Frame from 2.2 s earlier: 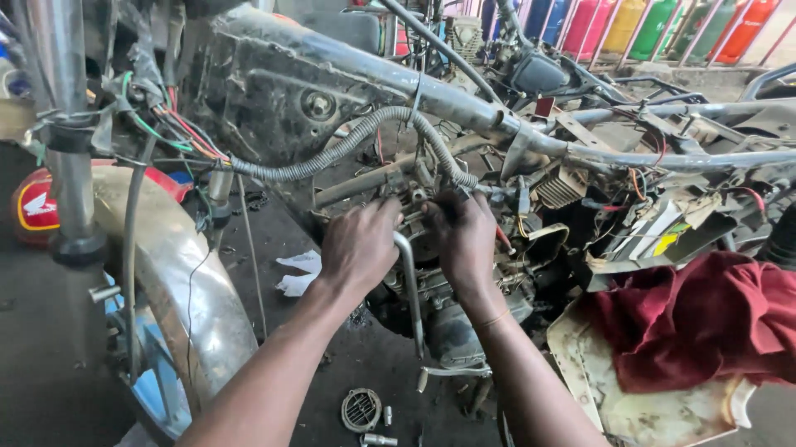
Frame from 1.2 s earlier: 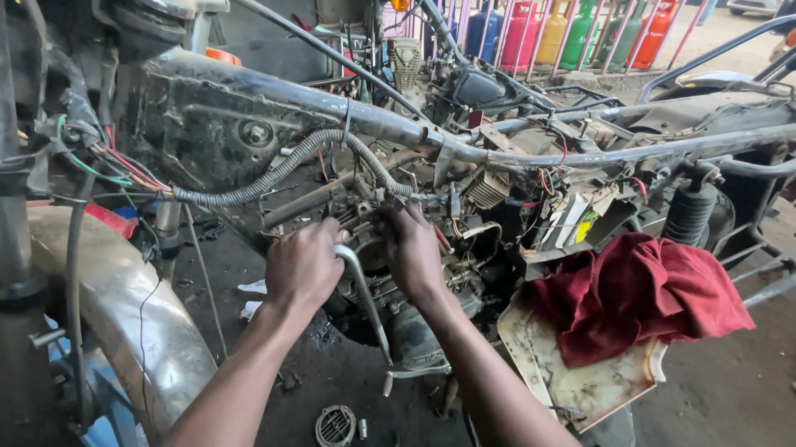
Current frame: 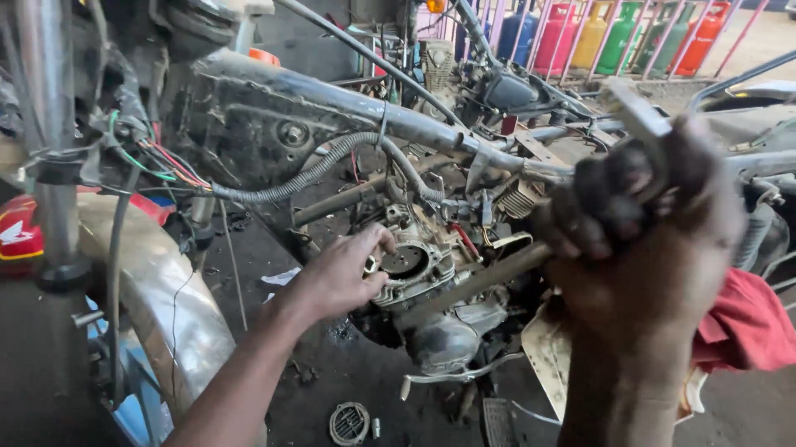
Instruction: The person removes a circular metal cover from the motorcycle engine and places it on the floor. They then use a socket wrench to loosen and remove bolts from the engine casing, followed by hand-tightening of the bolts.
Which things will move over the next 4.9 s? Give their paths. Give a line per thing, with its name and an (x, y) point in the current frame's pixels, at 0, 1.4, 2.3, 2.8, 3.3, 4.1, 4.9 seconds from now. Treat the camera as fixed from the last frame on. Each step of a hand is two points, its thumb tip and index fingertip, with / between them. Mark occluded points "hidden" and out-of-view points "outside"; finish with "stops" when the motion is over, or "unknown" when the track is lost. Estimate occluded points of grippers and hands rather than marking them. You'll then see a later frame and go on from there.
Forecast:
L-shaped metal socket wrench: (522, 261) (427, 161) (322, 153) (356, 147) (339, 124) (298, 70) (324, 104)
left hand: (384, 271)/(391, 255) (427, 224)/(411, 218) (365, 173)/(355, 182) (377, 180)/(371, 178) (363, 195)/(360, 203) (357, 193)/(360, 195) (362, 164)/(350, 147)
right hand: (677, 132)/(642, 199) (467, 74)/(478, 98) (452, 156)/(461, 166) unknown

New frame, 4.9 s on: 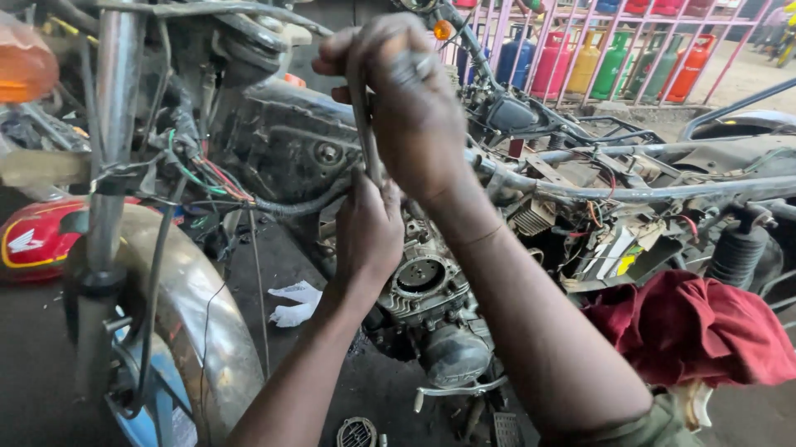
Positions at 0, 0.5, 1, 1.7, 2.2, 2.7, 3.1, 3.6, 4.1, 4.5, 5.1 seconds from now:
L-shaped metal socket wrench: (366, 134) (363, 137) (360, 152) (373, 129) (388, 130) (402, 130) (412, 104) (348, 73) (395, 135) (349, 134) (330, 120)
left hand: (391, 188)/(377, 172) (394, 159)/(392, 164) (383, 171)/(372, 147) (391, 174)/(397, 172) (395, 184)/(390, 161) (416, 182)/(416, 185) (393, 180)/(391, 182) (404, 194)/(403, 189) (410, 180)/(407, 185) (396, 200)/(394, 205) (396, 189)/(396, 191)
right hand: (370, 45)/(342, 52) (329, 81)/(351, 81) (315, 93)/(332, 104) (378, 24)/(383, 23) (323, 82)/(327, 81) (391, 8)/(372, 47) (399, 89)/(375, 89) (318, 83)/(356, 66) outside/(388, 33) (313, 127)/(367, 116) (305, 121)/(332, 98)

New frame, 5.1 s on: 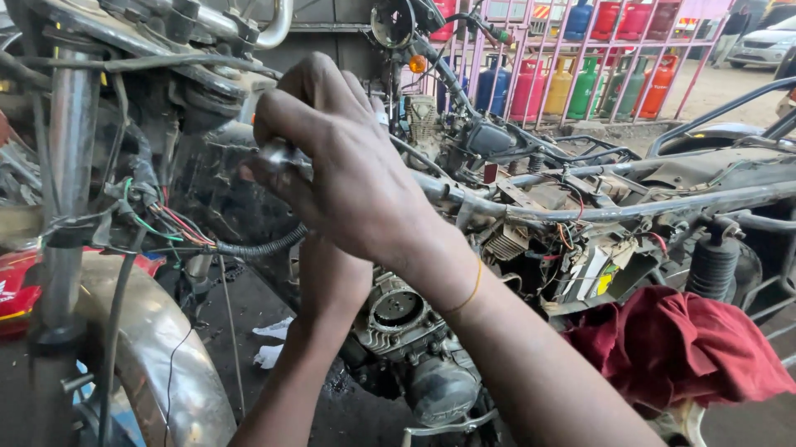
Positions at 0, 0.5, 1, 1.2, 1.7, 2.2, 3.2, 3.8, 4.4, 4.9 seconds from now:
L-shaped metal socket wrench: (284, 159) (366, 205) (376, 202) (392, 197) (411, 187) (384, 162) (378, 175) (395, 241) (436, 163) (404, 167)
left hand: (362, 221)/(363, 222) (373, 272)/(361, 262) (367, 285)/(360, 277) (367, 285)/(362, 280) (361, 279)/(362, 281) (368, 276)/(362, 277) (373, 281)/(361, 284) (376, 270)/(361, 295) (361, 287)/(355, 299) (369, 278)/(357, 280)
right hand: (243, 164)/(271, 141) (261, 89)/(300, 87) (426, 45)/(387, 94) (475, 21)/(409, 90) (449, 5)/(412, 83) (332, 46)/(350, 69) (311, 40)/(309, 56) (312, 81)/(336, 100) (315, 174)/(338, 190) (350, 161)/(373, 198)

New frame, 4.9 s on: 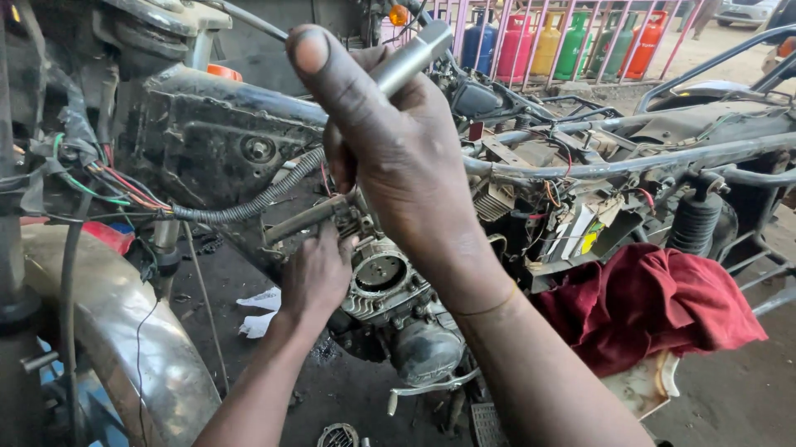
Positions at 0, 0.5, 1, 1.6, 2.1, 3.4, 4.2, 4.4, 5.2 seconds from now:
L-shaped metal socket wrench: (379, 84) (311, 160) (285, 167) (340, 117) (390, 111) (423, 201) hidden hidden hidden
left hand: (352, 239)/(339, 242) (344, 244)/(344, 223) (343, 242)/(341, 236) (347, 243)/(337, 251) (359, 240)/(339, 247) (357, 238)/(337, 242) (352, 241)/(334, 246) (351, 239)/(339, 237) (351, 246)/(335, 250)
right hand: (310, 69)/(345, 129) (302, 177)/(325, 160) (333, 204)/(325, 186) (366, 175)/(355, 139) (376, 162)/(381, 139) (406, 213)/(400, 210) (380, 238)/(384, 231) (363, 240)/(364, 228) (368, 236)/(379, 230)

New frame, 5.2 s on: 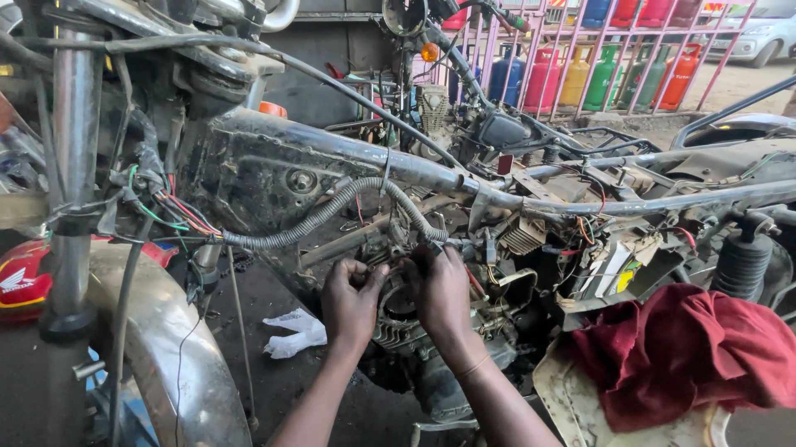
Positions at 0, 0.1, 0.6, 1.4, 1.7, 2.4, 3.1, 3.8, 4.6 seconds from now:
left hand: (384, 272)/(368, 275) (384, 271)/(372, 272) (379, 267)/(365, 272) (379, 271)/(375, 270) (390, 269)/(373, 273) (378, 274)/(375, 268) (389, 274)/(378, 268) (390, 271)/(375, 270) (385, 272)/(382, 265)

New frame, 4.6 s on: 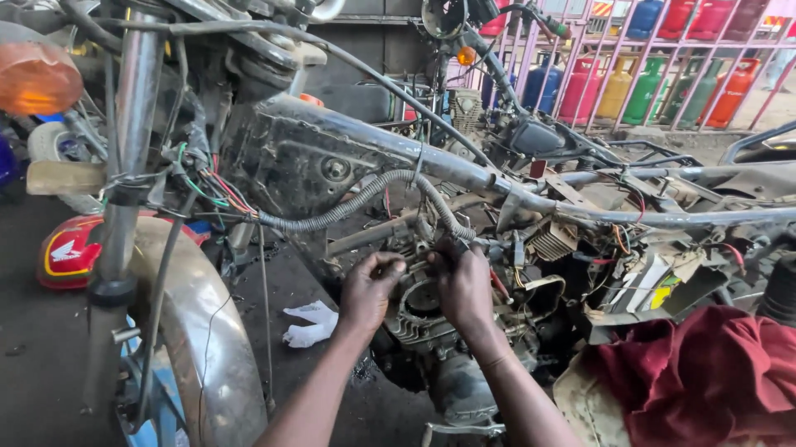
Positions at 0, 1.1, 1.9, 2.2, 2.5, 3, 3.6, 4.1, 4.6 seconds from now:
right hand: (426, 257)/(429, 256) (433, 253)/(429, 250) (423, 259)/(431, 254) (430, 254)/(429, 249) (431, 254)/(435, 250) (431, 255)/(435, 251) (433, 254)/(437, 251) (438, 256)/(449, 259) (437, 257)/(439, 255)

